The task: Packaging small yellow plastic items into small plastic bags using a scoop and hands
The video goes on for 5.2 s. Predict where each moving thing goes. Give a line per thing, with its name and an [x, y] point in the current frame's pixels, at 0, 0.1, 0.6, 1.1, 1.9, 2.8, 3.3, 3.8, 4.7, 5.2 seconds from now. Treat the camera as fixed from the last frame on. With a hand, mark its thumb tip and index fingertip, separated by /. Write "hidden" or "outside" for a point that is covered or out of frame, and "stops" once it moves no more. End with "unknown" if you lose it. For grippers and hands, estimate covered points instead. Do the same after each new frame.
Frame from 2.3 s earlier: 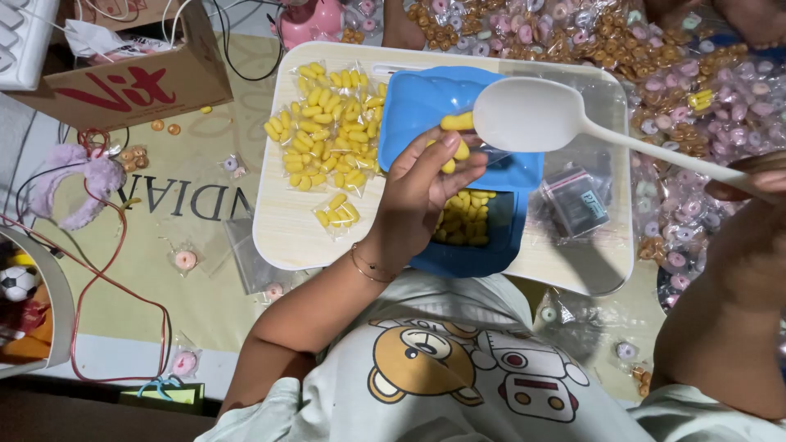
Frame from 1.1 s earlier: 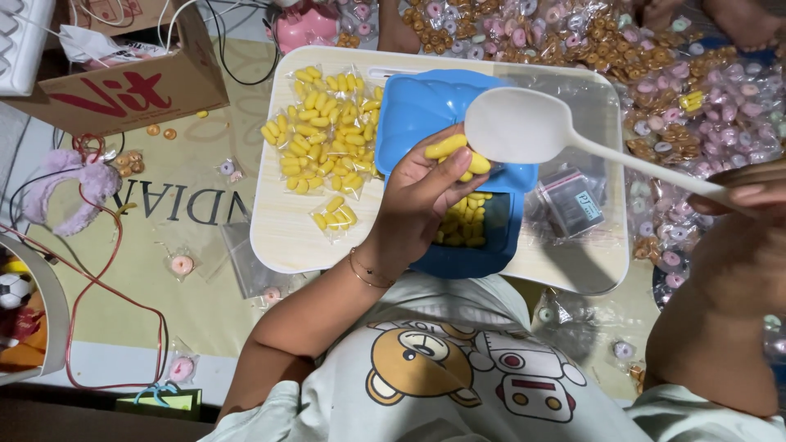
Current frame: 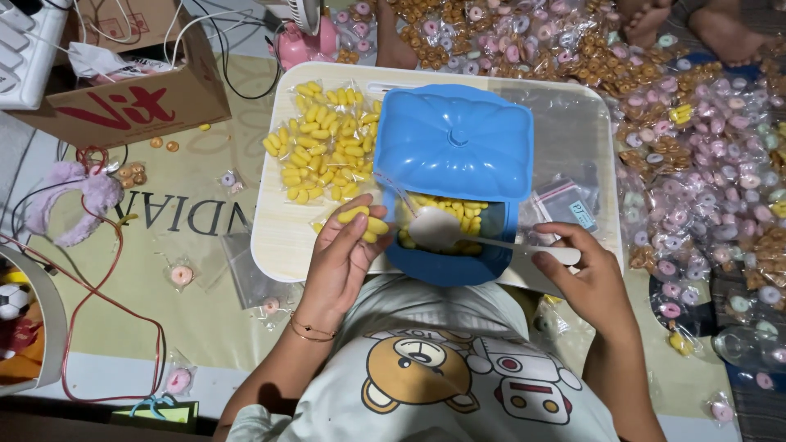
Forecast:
white plastic spoon: [473, 239] [471, 241] [485, 235] [479, 224] [498, 228] [482, 234] [495, 237] [488, 230] [559, 215] [544, 219]
small clear bag of yellow pieces: [371, 220] [369, 222] [365, 222] [364, 222] [365, 220] [372, 223] [377, 221] [377, 220] [413, 215] [422, 212]
left hand: [361, 220]/[368, 199] [360, 222]/[367, 201] [357, 222]/[365, 202] [358, 222]/[364, 202] [362, 220]/[366, 200] [366, 221]/[370, 202] [371, 220]/[376, 202] [371, 219]/[375, 201] [414, 227]/[420, 205] [429, 225]/[425, 188]
right hand: [537, 253]/[539, 221] [532, 254]/[533, 224] [551, 244]/[542, 238] [529, 247]/[524, 250] [581, 223]/[562, 236] [549, 217]/[540, 235] [574, 235]/[558, 241] [573, 220]/[548, 233] [735, 242]/[688, 235] [690, 269]/[649, 254]

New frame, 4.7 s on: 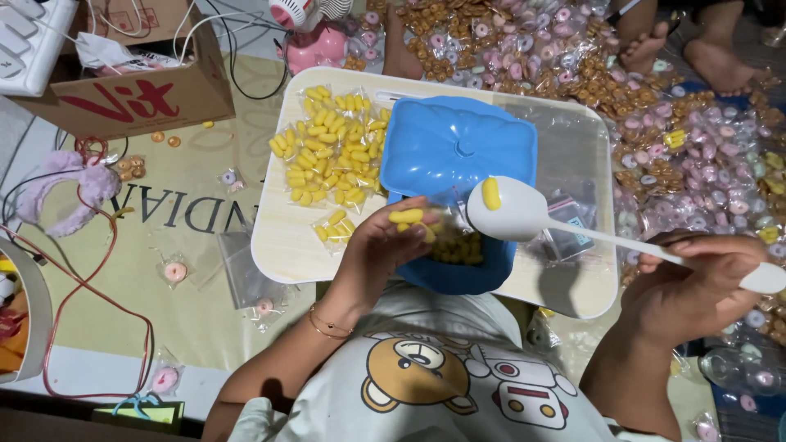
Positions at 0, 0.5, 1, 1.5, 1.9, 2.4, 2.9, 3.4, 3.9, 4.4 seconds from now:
white plastic spoon: [565, 227] [549, 231] [535, 237] [556, 242] [497, 243] [473, 232] [488, 235] [500, 248] [517, 250] [536, 241]
small clear bag of yellow pieces: [421, 220] [430, 217] [417, 216] [408, 208] [359, 203] [372, 212] [376, 215] [376, 215] [387, 214] [400, 213]
left hand: [422, 231]/[428, 210] [437, 230]/[434, 193] [432, 228]/[421, 190] [411, 218]/[403, 187] [369, 217]/[358, 181] [382, 226]/[370, 190] [385, 226]/[376, 193] [383, 223]/[374, 195] [390, 226]/[384, 195] [375, 210]/[394, 189]
right hand: [737, 262]/[691, 254] [693, 286]/[651, 270] [678, 306]/[634, 281] [718, 322]/[671, 296] [561, 291]/[549, 284] [513, 284]/[502, 271] [553, 246]/[535, 258] [586, 240]/[562, 255] [624, 252]/[610, 264] [656, 247]/[645, 259]

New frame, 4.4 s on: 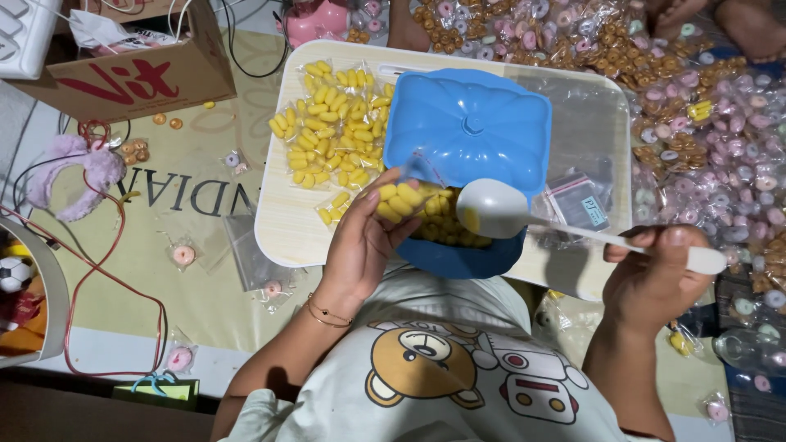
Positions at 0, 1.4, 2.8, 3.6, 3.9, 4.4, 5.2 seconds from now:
white plastic spoon: [547, 223] [561, 214] [553, 212] [565, 221] [544, 265] [491, 213] [509, 218]
small clear bag of yellow pieces: [403, 196] [432, 197] [422, 198] [419, 202] [389, 186] [393, 190] [465, 188]
left hand: [377, 195]/[397, 171] [444, 211]/[447, 171] [443, 206]/[442, 174] [415, 194]/[429, 173] [377, 178]/[391, 155] [384, 181]/[396, 162] [448, 182]/[465, 153]
right hand: [676, 230]/[663, 242] [704, 297]/[663, 280] [691, 311]/[657, 277] [737, 322]/[687, 281] [681, 260]/[651, 268] [584, 233]/[579, 210] [508, 227]/[554, 173]

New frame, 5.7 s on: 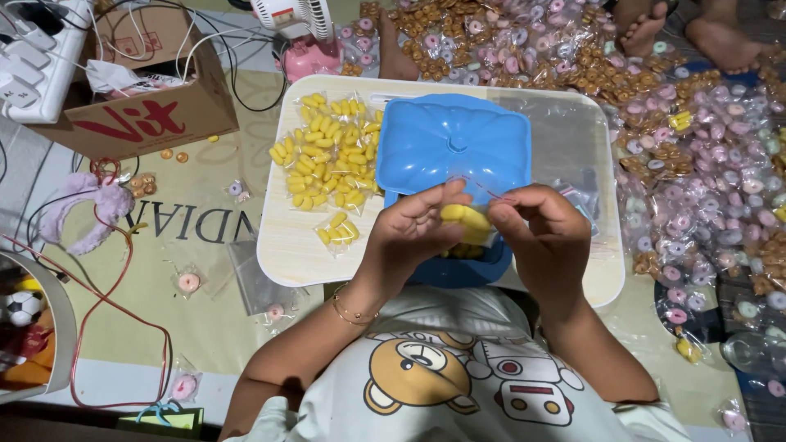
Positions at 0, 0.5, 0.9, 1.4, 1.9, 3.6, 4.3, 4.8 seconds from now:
small clear bag of yellow pieces: [467, 216] [469, 218] [465, 223] [460, 225] [456, 226] [474, 213] [481, 229] [479, 228]
left hand: [460, 230]/[456, 186] [451, 205]/[456, 188] [446, 197]/[455, 186] [450, 203]/[455, 182] [448, 206]/[455, 189] [448, 194]/[454, 177] [473, 215]/[481, 195] [462, 205]/[477, 193]
right hand: [495, 208]/[503, 202] [502, 203]/[511, 201] [500, 201]/[509, 196] [462, 193]/[465, 183] [462, 178]/[466, 184] [623, 241]/[640, 218] [511, 217]/[514, 196] [516, 215]/[517, 200]

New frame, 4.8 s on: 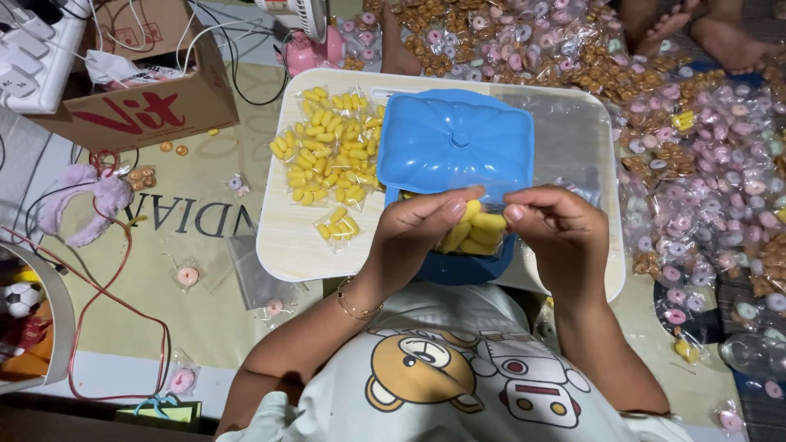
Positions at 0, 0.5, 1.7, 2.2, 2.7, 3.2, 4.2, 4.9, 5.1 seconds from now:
small clear bag of yellow pieces: [476, 225] [472, 222] [477, 219] [483, 225] [480, 222] [475, 232] [280, 158] [321, 151] hidden
left hand: [460, 201]/[475, 189] [445, 189]/[469, 182] [475, 236]/[475, 198] [468, 236]/[479, 212] [469, 226]/[475, 192] [474, 227]/[478, 201] [280, 163]/[263, 147] [314, 168]/[317, 165] [344, 188]/[351, 184]
right hand: [514, 212]/[516, 197] [503, 210]/[507, 212] [525, 223]/[529, 217] [522, 226]/[518, 227] [501, 234]/[509, 188] [492, 231]/[491, 222] [747, 279]/[724, 254] [718, 259]/[704, 244] [686, 244]/[679, 234]

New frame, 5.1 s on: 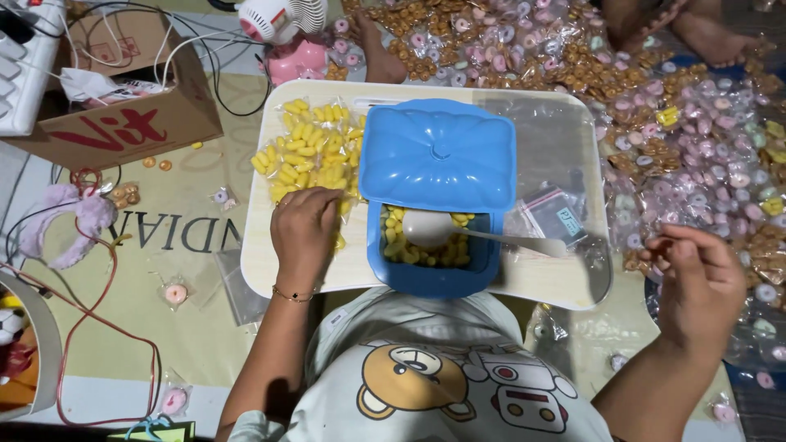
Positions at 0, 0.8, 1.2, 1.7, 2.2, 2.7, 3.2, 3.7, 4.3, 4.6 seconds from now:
small empty clear zip bag: hidden hidden [553, 203] [553, 206] [621, 206] [643, 213] [471, 250] [440, 222] [449, 230] [462, 238]
left hand: [332, 198]/[338, 193] [320, 222]/[325, 212] [329, 221]/[334, 209] [332, 217]/[336, 206] [329, 217]/[330, 204] [379, 227]/[383, 215] [477, 276]/[478, 227] [429, 207]/[427, 204] [451, 242]/[446, 234] [461, 253]/[458, 240]
right hand: [679, 243]/[671, 232] [506, 209]/[511, 214] [516, 211]/[520, 199] [528, 215]/[547, 203] [614, 225]/[648, 201] [671, 217]/[698, 220] [490, 225]/[484, 206] [505, 232]/[467, 211] [475, 238]/[474, 217] [483, 246]/[480, 234]

